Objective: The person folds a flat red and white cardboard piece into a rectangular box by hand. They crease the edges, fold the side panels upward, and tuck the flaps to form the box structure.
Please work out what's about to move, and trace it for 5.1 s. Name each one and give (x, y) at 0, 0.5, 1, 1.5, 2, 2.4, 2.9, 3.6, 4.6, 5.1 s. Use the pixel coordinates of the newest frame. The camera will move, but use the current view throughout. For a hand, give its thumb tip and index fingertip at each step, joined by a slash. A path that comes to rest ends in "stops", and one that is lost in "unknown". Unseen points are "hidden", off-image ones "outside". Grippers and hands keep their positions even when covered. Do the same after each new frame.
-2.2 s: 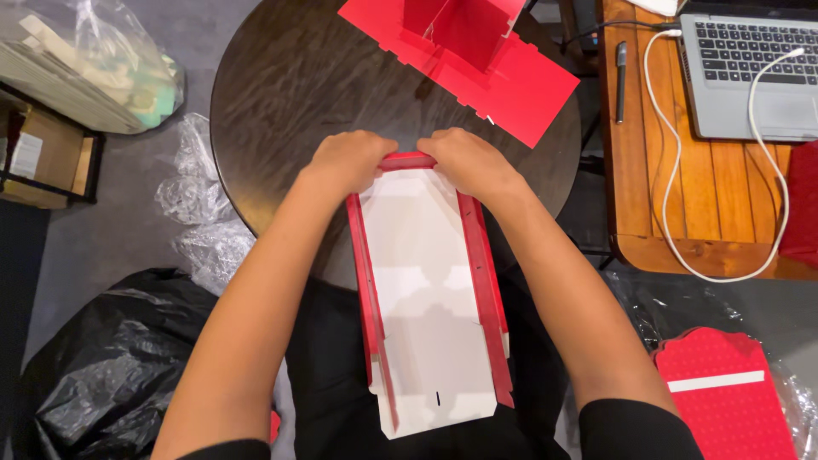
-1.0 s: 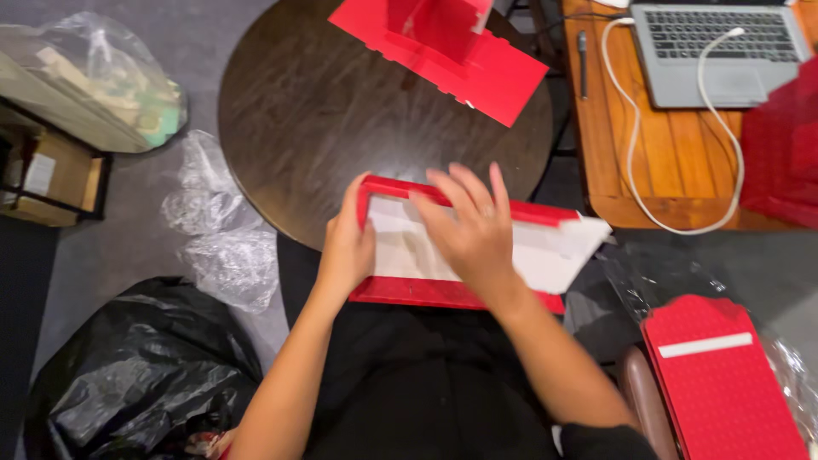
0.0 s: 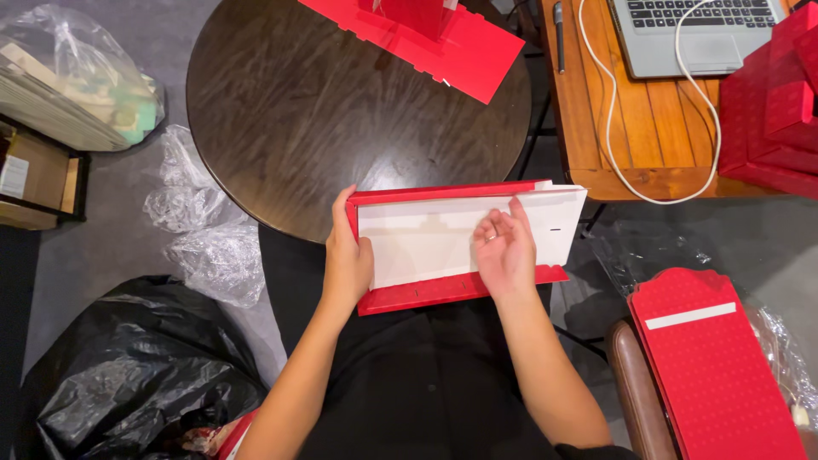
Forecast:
red and white cardboard box: (458, 248) (467, 245) (469, 242) (468, 249) (467, 248) (463, 250) (454, 240) (462, 226) (490, 247) (479, 228)
left hand: (355, 241)/(351, 185) (360, 237)/(355, 187) (365, 215)/(350, 184) (366, 215)/(354, 177) (363, 216)/(351, 175) (366, 213)/(354, 172) (354, 201)/(341, 159) (366, 261)/(363, 215) (373, 262)/(366, 229) (374, 262)/(355, 229)
right hand: (506, 215)/(513, 194) (467, 220)/(460, 213) (398, 211)/(386, 204) (414, 203)/(398, 195) (405, 217)/(400, 197) (419, 205)/(398, 192) (400, 313)/(397, 264) (395, 296)/(396, 253) (395, 301)/(390, 269) (402, 284)/(392, 263)

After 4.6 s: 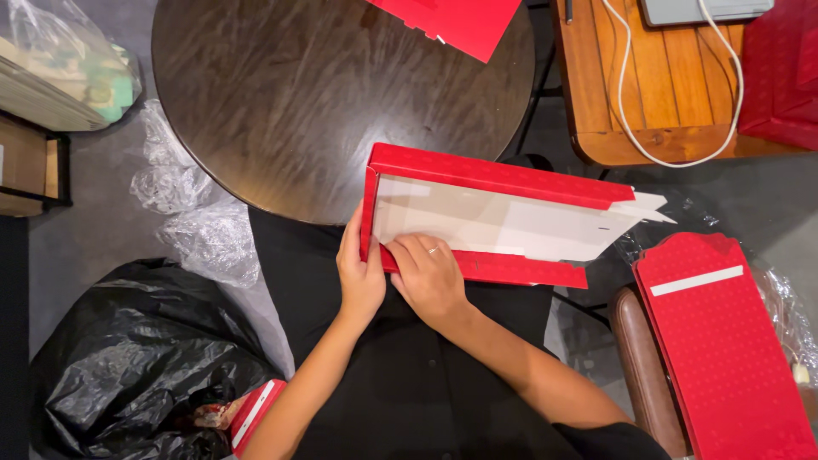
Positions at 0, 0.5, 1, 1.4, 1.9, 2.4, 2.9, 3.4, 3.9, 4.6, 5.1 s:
red and white cardboard box: (492, 217) (481, 198) (464, 165) (467, 135) (474, 128) (487, 132) (447, 150) (481, 106) (472, 95) (383, 167) (414, 194)
left hand: (371, 237)/(362, 203) (371, 237)/(350, 204) (366, 245)/(351, 206) (359, 251)/(349, 207) (383, 280)/(341, 234) (364, 282)/(347, 236) (374, 262)/(344, 222) (406, 266)/(399, 232) (382, 249)/(368, 228) (318, 187)/(273, 130) (356, 161)/(336, 112)
right hand: (395, 277)/(388, 244) (401, 260)/(390, 238) (393, 276)/(378, 260) (401, 282)/(396, 264) (382, 311)/(384, 288) (380, 310)/(384, 298) (388, 291)/(384, 274) (426, 276)/(498, 214) (438, 255)/(486, 218) (458, 242)/(479, 190) (453, 132)/(460, 87)

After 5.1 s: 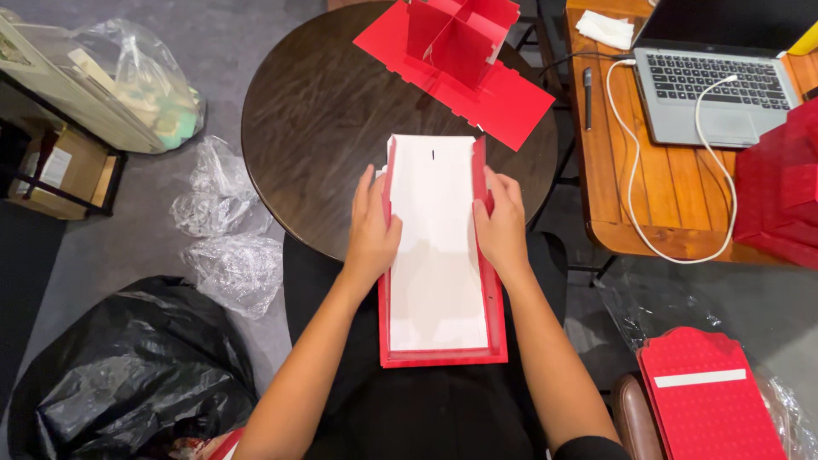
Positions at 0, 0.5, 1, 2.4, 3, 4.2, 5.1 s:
left hand: (392, 215)/(384, 173) (420, 195)/(430, 191) (410, 184)/(414, 184) (414, 195)/(416, 196) (415, 187)/(419, 189) (417, 190)/(417, 191) (422, 191)/(422, 192)
right hand: (480, 203)/(491, 167) (474, 188)/(482, 147) (472, 187)/(457, 151) (457, 197)/(441, 165) (453, 198)/(436, 172) (449, 199)/(435, 179) (449, 203)/(435, 184)

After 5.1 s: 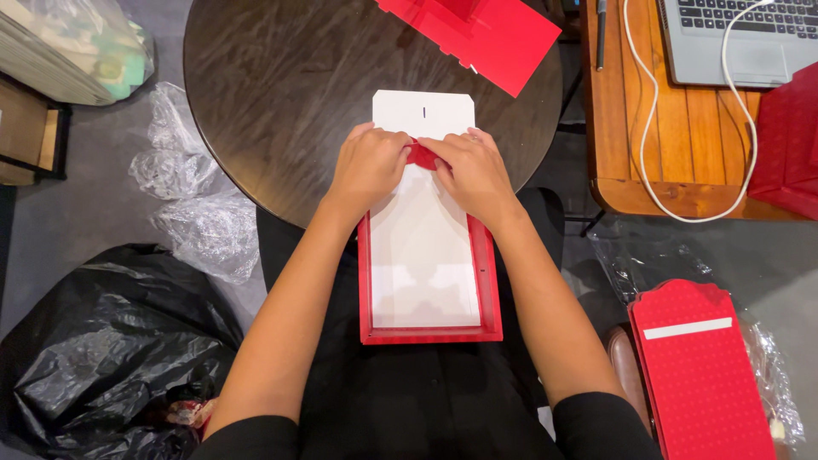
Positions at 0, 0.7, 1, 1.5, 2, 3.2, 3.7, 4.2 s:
red and white cardboard box: (427, 229) (431, 225) (442, 234) (444, 236) (443, 236) (433, 252) (424, 265) (440, 264)
left hand: (407, 148)/(407, 148) (375, 207)/(366, 154) (377, 227)/(361, 173) (377, 237)/(362, 187) (383, 238)/(366, 194) (381, 208)/(371, 183) (373, 203)/(361, 189) (400, 215)/(394, 178)
right hand: (438, 161)/(422, 140) (485, 207)/(511, 160) (497, 232)/(529, 188) (503, 243)/(539, 208) (499, 239)/(537, 198) (487, 219)/(506, 194) (472, 218)/(493, 194) (498, 202)/(518, 189)

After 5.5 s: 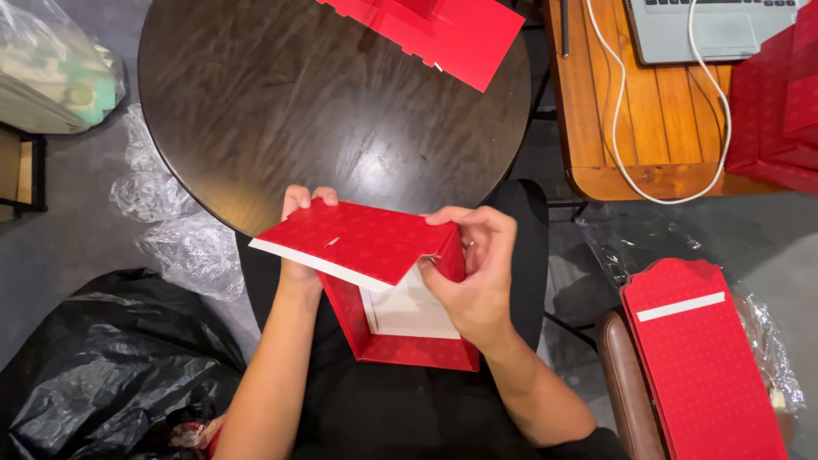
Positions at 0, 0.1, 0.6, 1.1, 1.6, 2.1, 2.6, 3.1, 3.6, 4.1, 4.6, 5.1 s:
red and white cardboard box: (396, 284) (396, 284) (434, 276) (436, 278) (435, 279) (438, 274) (432, 273) (428, 281) (434, 282) (432, 282) (430, 281) (426, 272)
left hand: (315, 212)/(306, 208) (315, 204)/(305, 204) (400, 236)/(402, 200) (403, 228)/(411, 204) (400, 221)/(407, 202) (405, 213)/(409, 190) (406, 234)/(396, 190) (421, 240)/(409, 194) (428, 243)/(419, 196) (430, 242)/(421, 195) (432, 240)/(419, 193) (416, 229)/(401, 188)
right hand: (421, 262)/(462, 220) (420, 259)/(445, 224) (500, 193)/(506, 191) (493, 200)/(508, 192) (494, 200)/(507, 197) (498, 200)/(503, 189) (518, 235)/(550, 223) (426, 249)/(427, 213) (450, 262)/(416, 220) (461, 248)/(422, 214) (454, 239)/(415, 212) (475, 247)/(447, 202)

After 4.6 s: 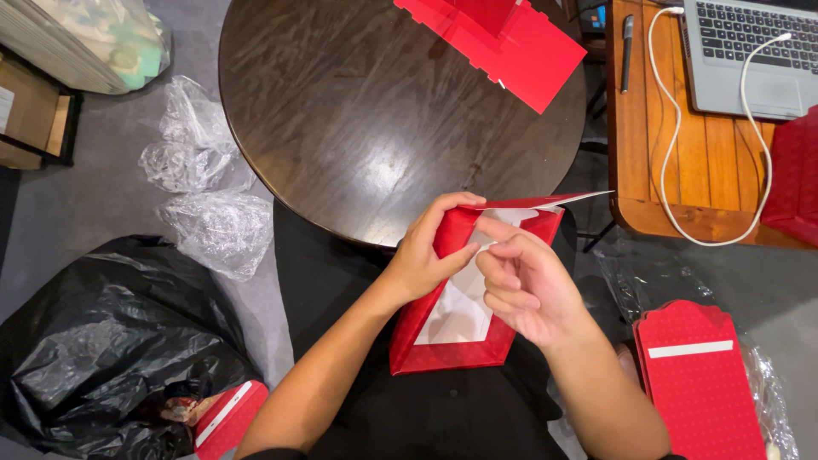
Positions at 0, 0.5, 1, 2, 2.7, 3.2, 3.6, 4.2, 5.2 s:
red and white cardboard box: (470, 285) (464, 277) (467, 273) (464, 259) (449, 313) (453, 308) (455, 308) (436, 253) (438, 267)
left hand: (476, 247)/(472, 200) (460, 234)/(452, 192) (436, 219)/(433, 187) (397, 160)/(409, 151) (378, 207)/(389, 200) (381, 222)/(385, 204) (393, 237)/(387, 190) (378, 176)/(393, 149) (383, 185)/(401, 178)
right hand: (501, 248)/(465, 217) (523, 259)/(498, 212) (550, 208)/(543, 186) (553, 173)/(529, 156) (537, 227)/(517, 220) (511, 252)/(533, 215) (520, 246)/(532, 208) (498, 191)/(496, 163) (480, 193)/(481, 187)

